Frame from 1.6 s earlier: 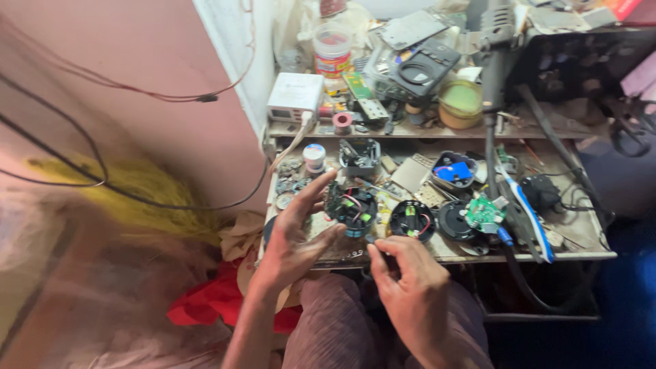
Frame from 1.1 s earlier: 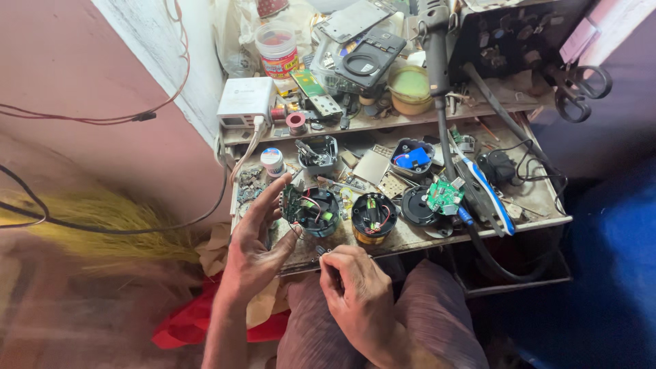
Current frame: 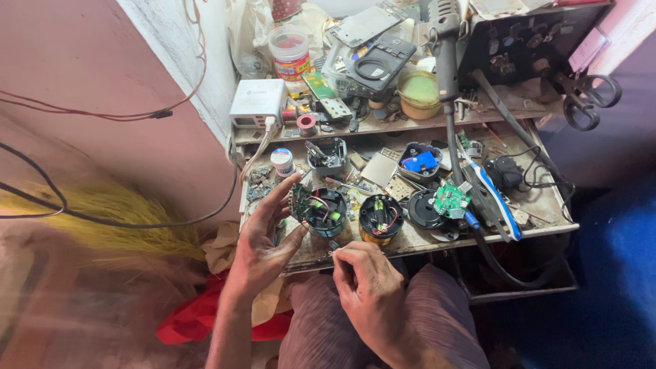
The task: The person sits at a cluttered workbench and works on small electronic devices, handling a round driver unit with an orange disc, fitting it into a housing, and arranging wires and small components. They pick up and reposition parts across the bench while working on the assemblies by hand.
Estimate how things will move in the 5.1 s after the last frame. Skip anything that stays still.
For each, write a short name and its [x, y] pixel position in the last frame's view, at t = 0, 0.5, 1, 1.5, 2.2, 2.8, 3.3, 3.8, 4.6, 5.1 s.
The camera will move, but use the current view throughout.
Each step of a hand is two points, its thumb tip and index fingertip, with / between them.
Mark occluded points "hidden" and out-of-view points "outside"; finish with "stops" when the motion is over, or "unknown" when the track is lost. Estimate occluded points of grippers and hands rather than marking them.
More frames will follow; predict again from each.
round orange and green circuit board: [299, 202] [301, 201] [304, 200] [304, 200] [304, 200] [303, 199] [306, 198] [316, 196] stops
black cord strap: [336, 249] [342, 245] [348, 242] [348, 242] [343, 247] [339, 249] [349, 243] [370, 245] [374, 257] [371, 249]
left hand: [306, 231]/[292, 179] [309, 229]/[294, 177] [313, 228]/[297, 174] [312, 227]/[298, 177] [310, 227]/[295, 176] [310, 227]/[296, 177] [307, 228]/[299, 174] [316, 223]/[306, 163] [316, 220]/[310, 150] [313, 223]/[305, 158]
right hand: [335, 259]/[343, 253] [343, 256]/[351, 250] [349, 251]/[356, 245] [349, 253]/[356, 247] [341, 257]/[348, 251] [339, 259]/[346, 253] [348, 253]/[355, 247] [363, 240]/[367, 227] [355, 247]/[364, 250] [361, 244]/[372, 246]

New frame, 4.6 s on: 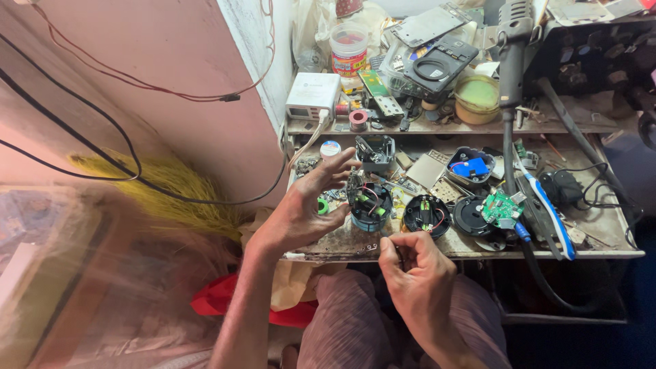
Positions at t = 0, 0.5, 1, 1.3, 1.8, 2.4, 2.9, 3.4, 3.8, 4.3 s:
round orange and green circuit board: [354, 188] [350, 188] [347, 186] [352, 189] [357, 192] [355, 190] [353, 189] [351, 194] [361, 196] [369, 196]
black cord strap: [400, 252] [399, 245] [405, 241] [405, 241] [407, 243] [391, 238] [389, 243] stops
left hand: [349, 209]/[352, 143] [346, 213]/[346, 150] [342, 208]/[342, 147] [346, 215]/[351, 154] [361, 221]/[367, 167] [361, 220]/[363, 166] [355, 208]/[357, 164] [354, 213]/[355, 165] [354, 216]/[362, 174] [358, 218]/[364, 181]
right hand: [383, 241]/[391, 245] [389, 239]/[399, 241] [394, 234]/[403, 237] [395, 234]/[403, 236] [395, 236]/[405, 236] [383, 231]/[388, 219] [380, 236]/[386, 227] [381, 229]/[383, 217] [378, 237]/[383, 222] [379, 242]/[388, 235]

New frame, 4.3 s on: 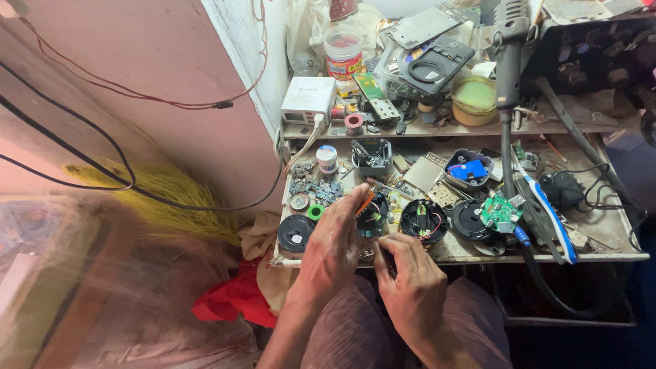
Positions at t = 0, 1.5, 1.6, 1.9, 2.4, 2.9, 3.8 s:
blue round speaker housing: [371, 215] [371, 215] [371, 215] [371, 215] [371, 215] [365, 219] [331, 223]
left hand: [355, 225]/[359, 188] [351, 226]/[354, 193] [351, 227]/[354, 193] [346, 229]/[360, 196] [362, 235]/[372, 203] [366, 232]/[366, 202] [362, 237]/[333, 195]
right hand: [376, 249]/[385, 242] [380, 248]/[383, 234] [380, 249]/[383, 234] [380, 251]/[382, 235] [378, 251]/[382, 235] [377, 255]/[382, 238] [365, 223]/[377, 198]

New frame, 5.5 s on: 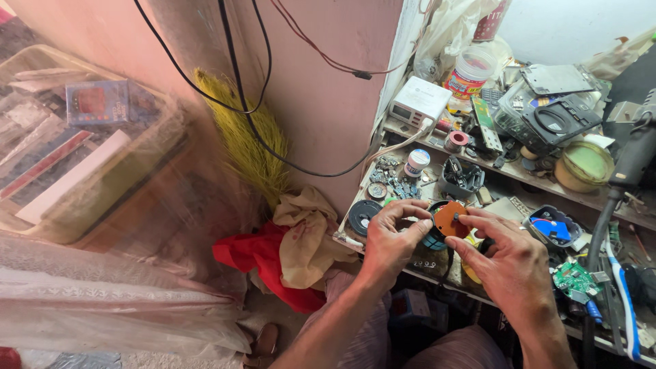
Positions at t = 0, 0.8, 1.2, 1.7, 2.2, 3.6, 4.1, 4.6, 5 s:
left hand: [428, 223]/[427, 220] [429, 219]/[430, 206] [426, 227]/[427, 208] [433, 236]/[435, 210] [441, 235]/[435, 207] [440, 234]/[437, 207] [440, 235]/[435, 208] [434, 232]/[432, 205] [431, 231]/[431, 207]
right hand: [451, 243]/[463, 219] [446, 240]/[460, 218] [445, 240]/[460, 209] [448, 245]/[457, 206] [449, 242]/[464, 203] [450, 231]/[459, 210] [445, 240]/[458, 209] [442, 239]/[457, 207] [440, 239]/[453, 208]

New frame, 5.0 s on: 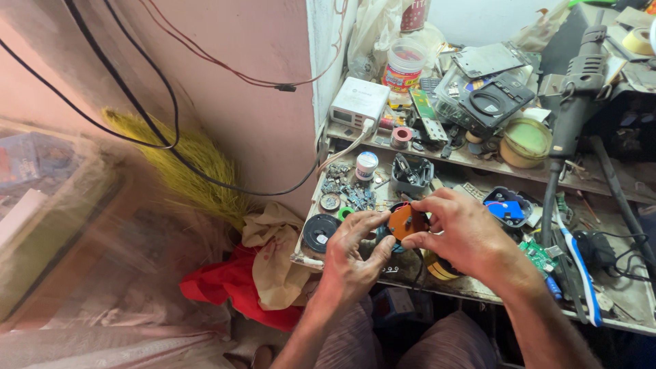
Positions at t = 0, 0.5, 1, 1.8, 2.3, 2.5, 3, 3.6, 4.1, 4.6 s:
blue round speaker housing: [396, 231] [402, 232] [403, 232] [407, 232] [409, 233] [409, 233] [407, 237] stops
yellow round speaker housing: [445, 261] [445, 261] [445, 261] [445, 261] [445, 261] [445, 261] [445, 261] [461, 250] [464, 253] [470, 257]
black cord strap: [419, 271] [419, 271] [419, 271] [408, 273] [411, 285] [411, 288] [414, 278] [414, 278] [414, 278] [420, 275]
left hand: [390, 239]/[387, 214] [398, 231]/[399, 215] [405, 232]/[404, 215] [408, 233]/[405, 214] [409, 233]/[408, 214] [409, 232]/[407, 214] [410, 233]/[409, 214] [410, 236]/[411, 216] [410, 237]/[410, 216] [405, 230]/[406, 216]
right hand: [402, 244]/[412, 208] [419, 223]/[413, 206] [432, 215]/[434, 196] [402, 294]/[406, 277] [422, 332]/[411, 312] [427, 335]/[415, 320] [464, 326]/[473, 311] [444, 270]/[509, 232] [449, 279]/[512, 240] [427, 288]/[442, 278]

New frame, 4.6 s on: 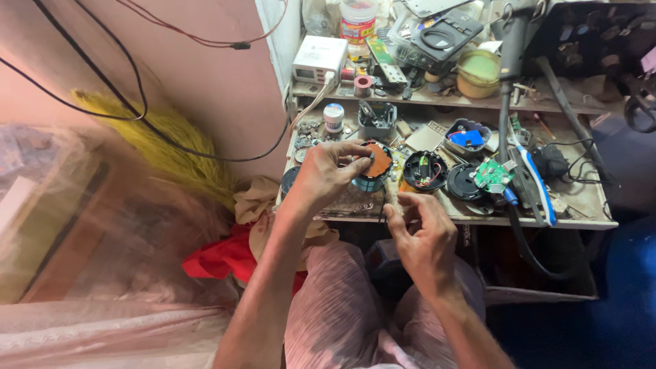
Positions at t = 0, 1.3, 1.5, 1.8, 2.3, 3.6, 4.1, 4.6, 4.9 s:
black cord strap: [386, 202] [384, 206] [396, 200] [401, 197] [396, 207] [404, 202] [403, 200] [407, 206] [405, 207]
left hand: [365, 161]/[366, 151] [367, 164]/[369, 151] [369, 169]/[369, 153] [369, 183]/[374, 152] [358, 175]/[370, 150] [377, 160]/[370, 148] [373, 158]/[365, 150] stops
right hand: [388, 207]/[400, 197] [386, 222]/[390, 215] [398, 212]/[397, 205] [413, 199]/[409, 192] [388, 220]/[403, 202] [401, 211]/[406, 205] [405, 212]/[403, 204] [405, 211]/[404, 196] [400, 209]/[404, 196]

